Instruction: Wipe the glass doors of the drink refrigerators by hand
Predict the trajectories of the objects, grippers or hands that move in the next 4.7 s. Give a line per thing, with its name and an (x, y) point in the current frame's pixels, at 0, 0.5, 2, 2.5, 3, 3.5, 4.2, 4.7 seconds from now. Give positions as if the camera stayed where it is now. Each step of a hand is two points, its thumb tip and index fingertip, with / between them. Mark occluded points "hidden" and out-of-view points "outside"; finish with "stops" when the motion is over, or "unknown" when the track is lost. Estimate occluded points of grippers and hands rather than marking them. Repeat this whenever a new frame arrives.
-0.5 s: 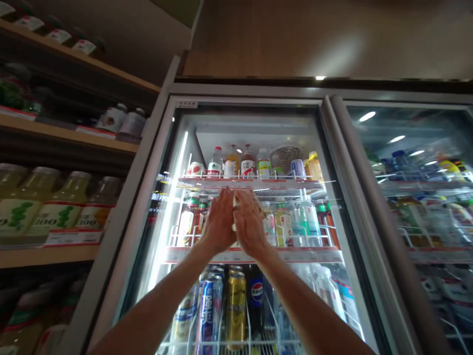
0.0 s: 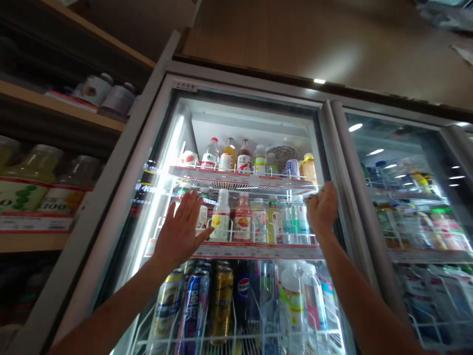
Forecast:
crumpled white wiping cloth: (316, 198) (281, 186) (331, 217) (309, 210) (283, 228) (286, 253) (263, 270) (299, 280)
right hand: (311, 195)/(319, 178) (279, 189)/(280, 173) (314, 221)/(315, 203) (302, 216)/(299, 198) (280, 240)/(280, 217) (285, 262)/(280, 238) (274, 286)/(270, 260) (293, 290)/(295, 264)

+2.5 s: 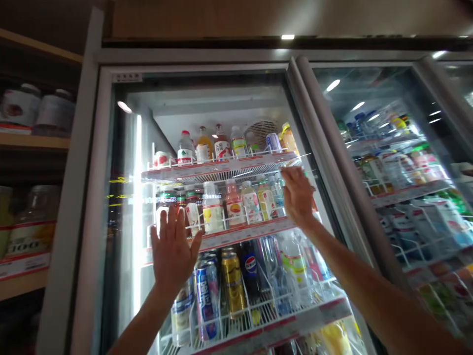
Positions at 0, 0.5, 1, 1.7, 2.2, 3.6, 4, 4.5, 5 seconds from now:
crumpled white wiping cloth: (290, 181) (267, 205) (275, 227) (255, 249) (290, 248) (273, 286) (276, 291) (289, 292) (336, 283)
right hand: (284, 189)/(279, 172) (267, 217)/(262, 195) (275, 235)/(267, 215) (268, 259)/(260, 238) (287, 257)/(284, 235) (282, 300)/(272, 277) (283, 314)/(273, 288) (294, 312)/(286, 288) (323, 301)/(324, 279)

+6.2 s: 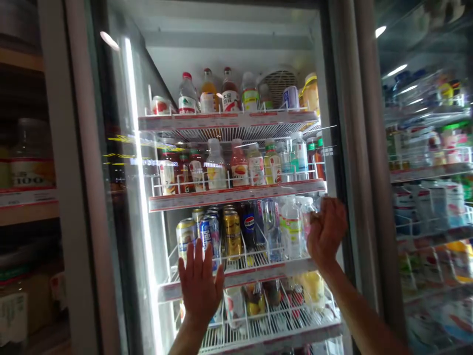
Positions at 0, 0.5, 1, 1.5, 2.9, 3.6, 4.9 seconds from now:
crumpled white wiping cloth: (319, 209) (269, 216) (266, 220) (302, 191) (275, 161) (270, 117) (218, 137)
left hand: (217, 263)/(209, 246) (217, 264)/(210, 248) (217, 266)/(211, 248) (211, 244)/(201, 227) (203, 175)/(188, 154) (202, 179)/(188, 157) (218, 139)/(221, 126)
right hand: (305, 222)/(317, 204) (272, 232)/(269, 212) (260, 236)/(255, 216) (282, 207)/(288, 187) (276, 169)/(272, 151) (264, 124)/(261, 105) (263, 141)/(263, 123)

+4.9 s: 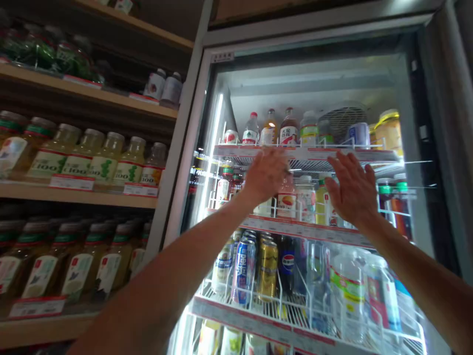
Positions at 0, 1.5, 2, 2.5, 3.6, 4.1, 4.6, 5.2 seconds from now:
crumpled white wiping cloth: (278, 168) (245, 212) (225, 233) (243, 262) (273, 327) (265, 256) (276, 235) (320, 224)
left hand: (278, 169)/(282, 158) (239, 220)/(240, 201) (230, 254)/(230, 232) (247, 291)/(256, 273) (262, 316)/(279, 308) (268, 277)/(283, 264) (282, 255)/(294, 237) (336, 257)/(346, 238)

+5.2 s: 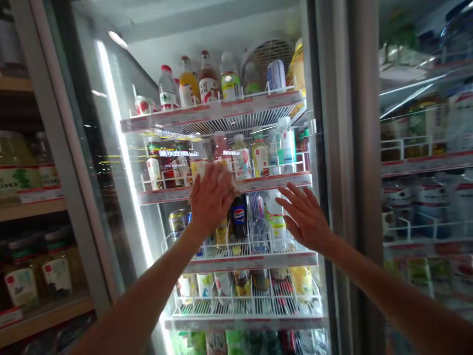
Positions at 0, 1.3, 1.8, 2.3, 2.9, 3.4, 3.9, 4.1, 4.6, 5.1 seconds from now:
crumpled white wiping cloth: (225, 184) hidden (368, 236) hidden hidden outside (63, 165) outside hidden (44, 216)
glass refrigerator door: (218, 205) (244, 211) (184, 245) hidden hidden hidden hidden hidden hidden hidden
left hand: (242, 207)/(245, 190) (365, 249)/(336, 240) unknown

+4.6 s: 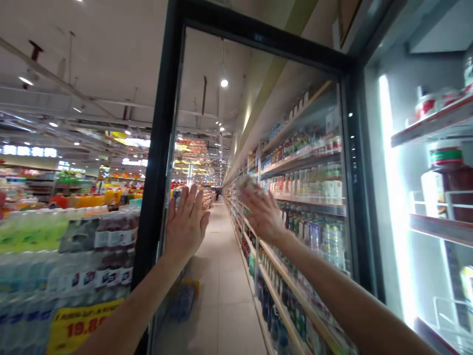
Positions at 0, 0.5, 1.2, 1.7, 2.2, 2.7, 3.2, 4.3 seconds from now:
crumpled white wiping cloth: (248, 190) (323, 201) (324, 231) (310, 237) (268, 252) (239, 243) (210, 234) (242, 318)
glass refrigerator door: (255, 227) (257, 230) (254, 225) (254, 227) (268, 232) (264, 227) (269, 225) (263, 226)
left hand: (207, 211)/(203, 188) (210, 213)/(205, 191) (228, 258)/(229, 237) (228, 260)/(228, 239) (270, 269)/(272, 247) (271, 292)/(279, 275) (210, 254)/(212, 230) (241, 303)/(253, 286)
right hand: (251, 207)/(242, 189) (297, 210)/(306, 193) (303, 243)/(309, 223) (292, 257)/(301, 236) (289, 274)/(291, 245) (298, 256)/(299, 236) stops

